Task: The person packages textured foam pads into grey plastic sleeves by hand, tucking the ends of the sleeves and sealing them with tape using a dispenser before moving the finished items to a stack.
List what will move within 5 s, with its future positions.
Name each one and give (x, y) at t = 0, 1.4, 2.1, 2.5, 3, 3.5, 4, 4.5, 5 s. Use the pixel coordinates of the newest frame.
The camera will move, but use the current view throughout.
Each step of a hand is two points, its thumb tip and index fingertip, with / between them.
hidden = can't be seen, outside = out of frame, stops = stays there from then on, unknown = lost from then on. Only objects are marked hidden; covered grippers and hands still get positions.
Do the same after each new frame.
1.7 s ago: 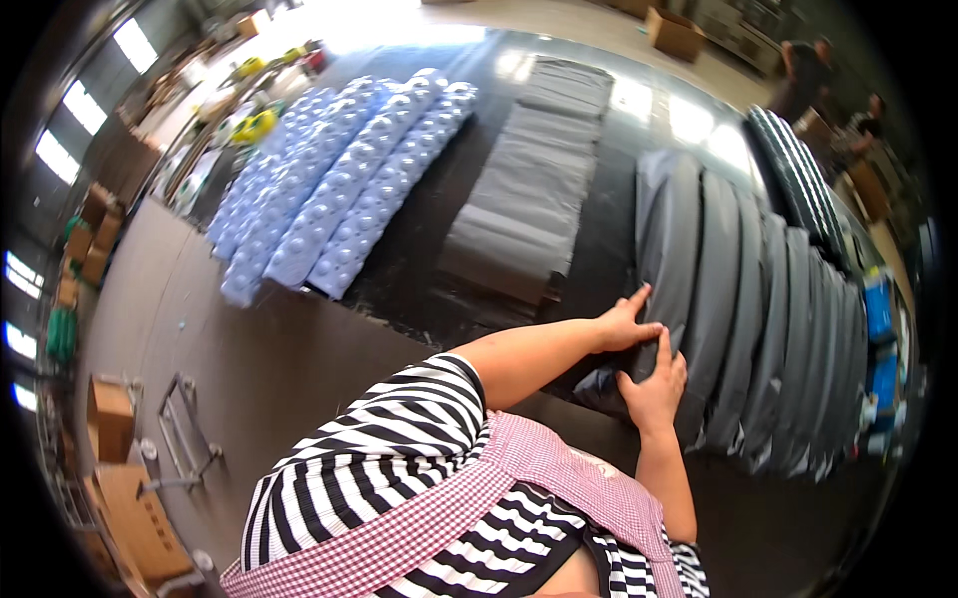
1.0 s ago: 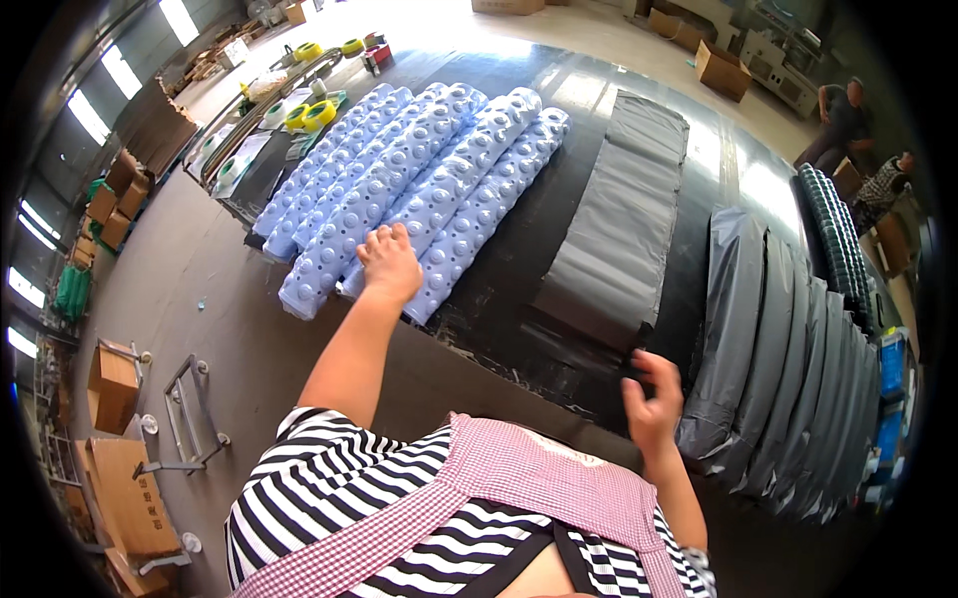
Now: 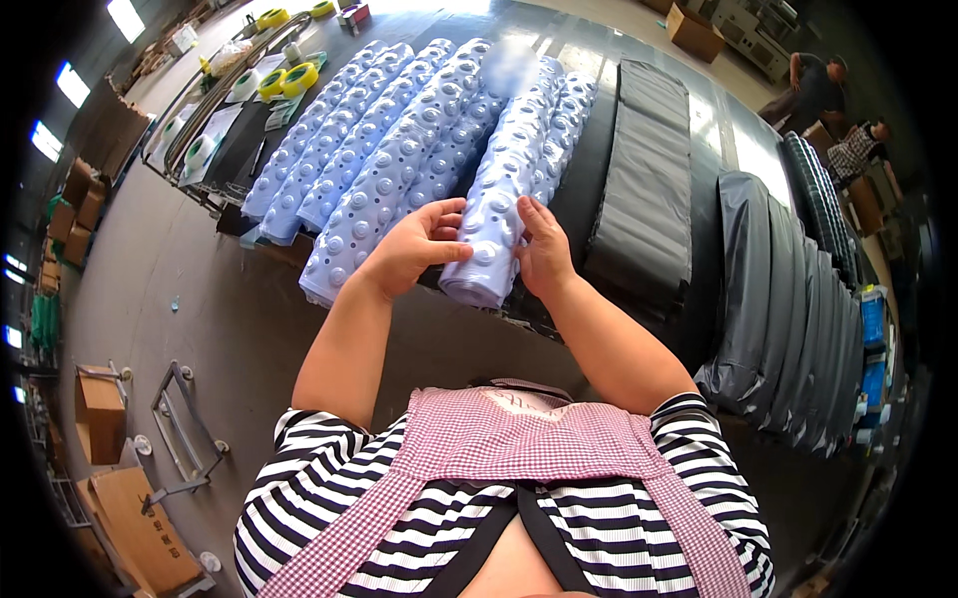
rolled blue textured pad: (506, 176) (722, 297) (728, 329) (702, 341) (654, 351) (688, 279) (636, 282) (648, 307) (650, 314)
grey plastic sleeve: (648, 179) (648, 179) (648, 179) (645, 180) (654, 166) (699, 120) (665, 156) (670, 192) (663, 194)
left hand: (466, 251)/(465, 210) (635, 285)/(641, 237) (609, 286)/(626, 274) (620, 267)/(624, 267) (639, 228)/(639, 229) (686, 121)/(690, 117) (656, 171)/(656, 170) (620, 252)/(627, 251) (651, 300)/(655, 297)
right hand: (520, 200)/(518, 197) (704, 394)/(706, 341) (702, 430)/(698, 387) (658, 485)/(675, 424) (615, 484)/(653, 439) (636, 368)/(690, 326) (686, 211)/(679, 215) (659, 318)/(666, 320) (627, 353)/(619, 354)

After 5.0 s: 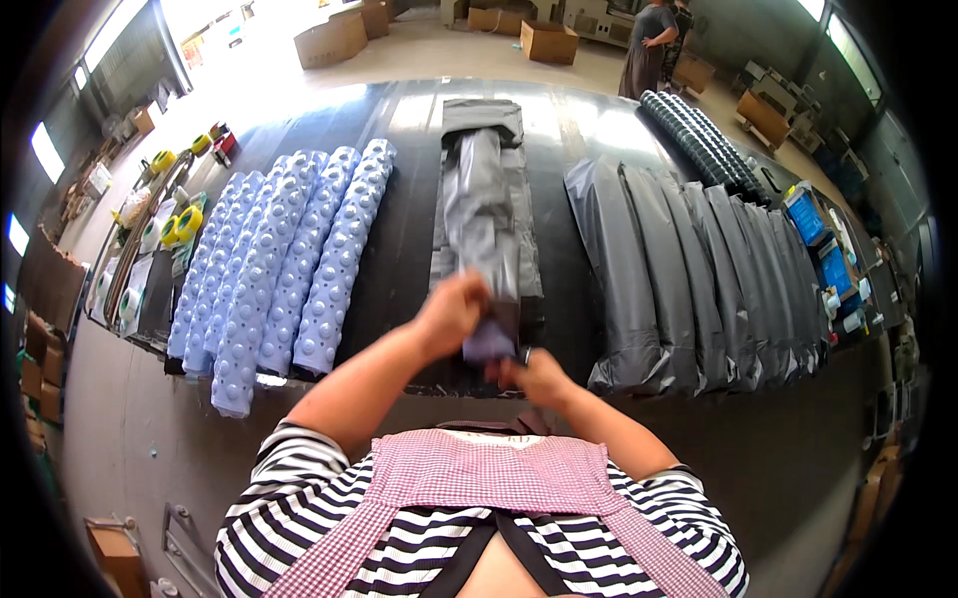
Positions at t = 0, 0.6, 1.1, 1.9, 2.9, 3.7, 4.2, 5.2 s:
grey plastic sleeve: (485, 224) (460, 291) (495, 266) (467, 286) (473, 288) (474, 263) (468, 236) (451, 232)
left hand: (490, 329)/(491, 325) (426, 413)/(417, 390) (429, 529)/(420, 529) (435, 389)/(414, 375) (460, 409)/(461, 409) (431, 356)/(435, 352) (439, 331)/(446, 342) (433, 321)/(423, 348)
right hand: (501, 384)/(498, 386) (512, 411)/(520, 414) (548, 379)/(547, 377) (528, 397)/(520, 411) (522, 420)/(519, 418) (520, 363)/(516, 356) (522, 323)/(512, 331) (502, 293)/(518, 273)

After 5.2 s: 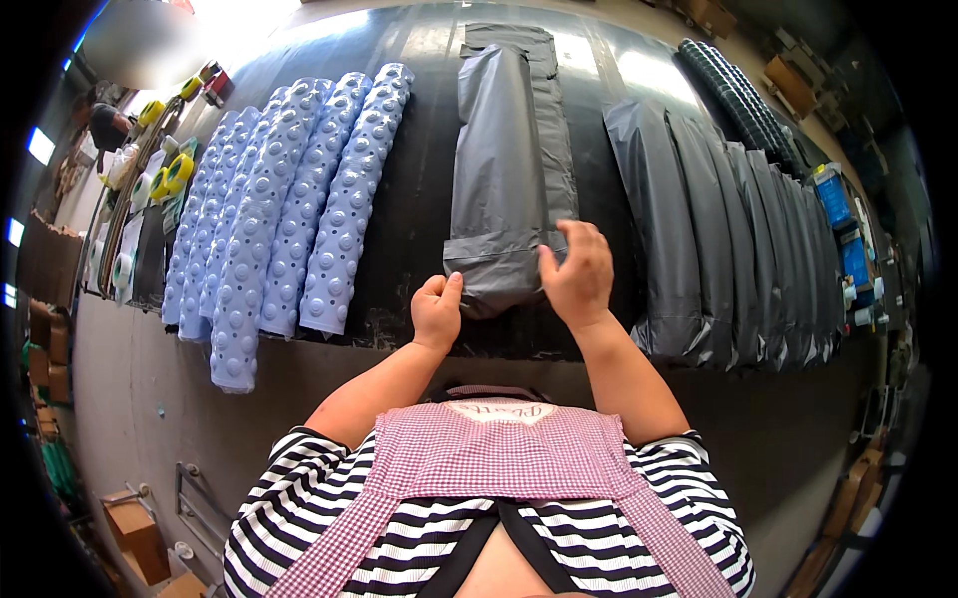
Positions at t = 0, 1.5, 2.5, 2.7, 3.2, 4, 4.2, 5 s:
rolled blue textured pad: (355, 194) (387, 211) (629, 287) (576, 323) (547, 312) (521, 238) (504, 270) (513, 281)
grey plastic sleeve: (498, 179) (618, 220) stops
grey plastic sleeve: (557, 149) (557, 149) (557, 149) (514, 129) (523, 127) (534, 65) (514, 118) (524, 149)
left hand: (458, 274)/(447, 305) (388, 274)/(361, 218) (522, 253)/(525, 246) (520, 235)/(519, 231) (523, 207)/(528, 206) (506, 95)/(509, 91) (483, 165)/(485, 162) (512, 265)/(512, 270)
right hand: (541, 247)/(561, 226) (533, 288)/(544, 249) (631, 376)/(618, 323) (569, 432)/(598, 369) (554, 431)/(599, 377) (576, 157)/(591, 141) (551, 198)/(552, 199) (532, 329)/(518, 319)

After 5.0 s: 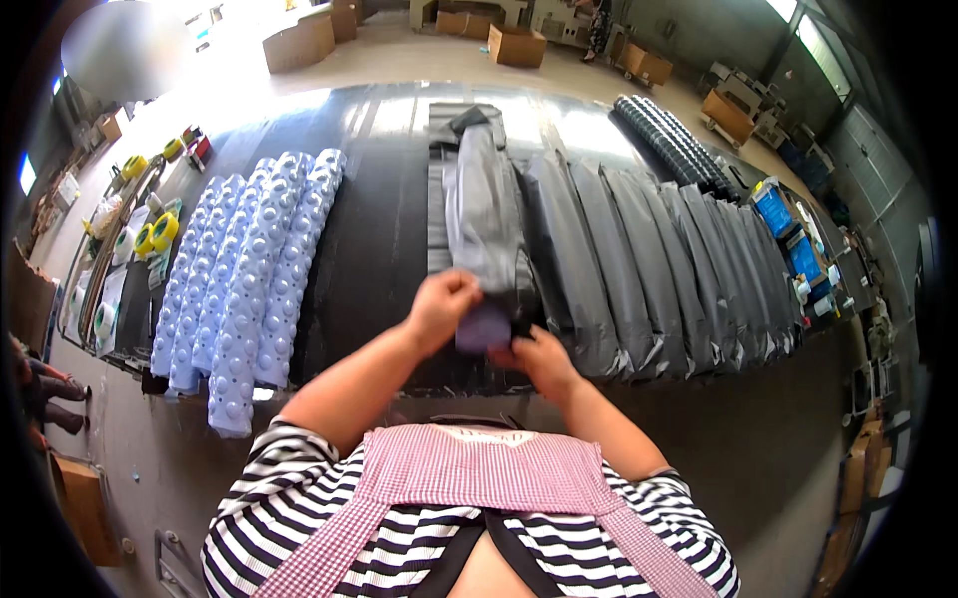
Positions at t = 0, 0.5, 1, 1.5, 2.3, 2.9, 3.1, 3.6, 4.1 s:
grey plastic sleeve: (485, 217) (480, 263) (477, 281) (479, 296) (477, 272) (472, 237) (475, 241) (467, 247) (486, 240)
left hand: (484, 310)/(484, 314) (451, 378)/(432, 358) (435, 425)/(426, 424) (505, 424)/(509, 410) (365, 401)/(374, 381) (432, 318)/(437, 339) (431, 314)/(437, 338) (439, 330)/(422, 346) (429, 317)/(423, 319)
right hand: (505, 365)/(492, 359) (517, 405)/(512, 412) (513, 418)/(513, 426) (513, 423)/(513, 425) (528, 378)/(532, 360) (516, 323)/(509, 339) (519, 317)/(516, 339) (503, 312)/(512, 290) (483, 287)/(515, 246)

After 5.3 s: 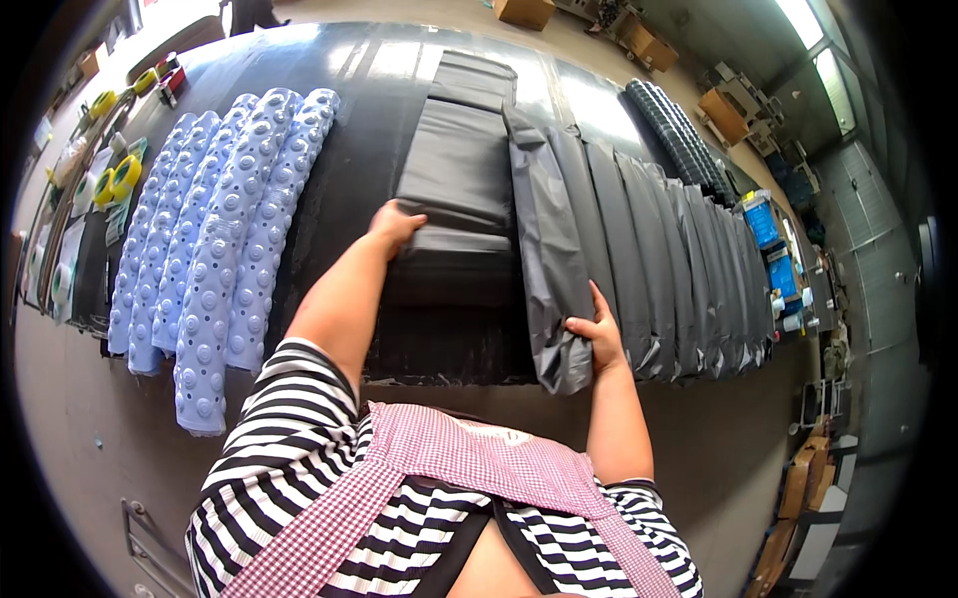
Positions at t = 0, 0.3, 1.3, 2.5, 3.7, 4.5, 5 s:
rolled blue textured pad: (223, 251) (223, 251) (223, 251) (298, 243) (387, 376) (378, 398) (370, 369)
grey plastic sleeve: (549, 251) (528, 256) stops
grey plastic sleeve: (458, 172) (403, 207) (367, 206) (356, 200) (358, 209) (362, 204) (360, 175)
stack of flat grey sleeves: (458, 172) (400, 206) (361, 187) (263, 230) stops
left hand: (429, 221)/(416, 210) (357, 277)/(345, 265) (335, 319)/(300, 278) (296, 301)/(292, 238) (347, 308)/(364, 307) (353, 272)/(357, 271) (360, 223)/(362, 222)
right hand: (570, 328)/(583, 287) (532, 344)/(564, 298) (381, 223)/(409, 176) (303, 239)/(321, 219) (412, 526)/(439, 457) (395, 513)/(438, 474) (384, 482)/(419, 419)

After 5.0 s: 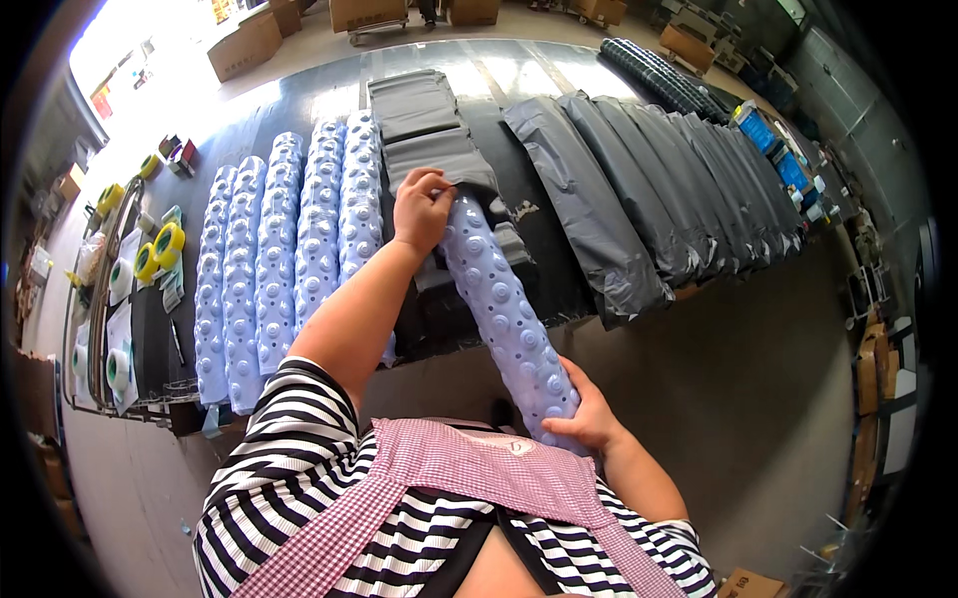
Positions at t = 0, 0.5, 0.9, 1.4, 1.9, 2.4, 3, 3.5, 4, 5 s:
rolled blue textured pad: (507, 318) (487, 249) (474, 260) (487, 332) (487, 335) hidden hidden hidden hidden hidden
grey plastic sleeve: (442, 161) (458, 88) (451, 112) (453, 188) (456, 202) (452, 191) (446, 208) (452, 222) (446, 214) (453, 191)
left hand: (455, 200)/(458, 198) (438, 117)/(439, 122) (433, 142)/(436, 147) (455, 299)/(451, 298) (474, 295)/(472, 300) (470, 299)/(436, 255) (445, 357)/(437, 342) (522, 342)/(522, 334) (373, 482)/(375, 466) (427, 267)/(426, 300)
right hand: (545, 424)/(556, 356) (489, 312)/(518, 251) (489, 157)/(504, 143) (514, 314)/(511, 305) (513, 341)/(510, 342) (515, 333)/(513, 344) (521, 345)/(518, 353) (528, 348)/(524, 353) (540, 321)/(533, 307) (507, 250)/(513, 270)

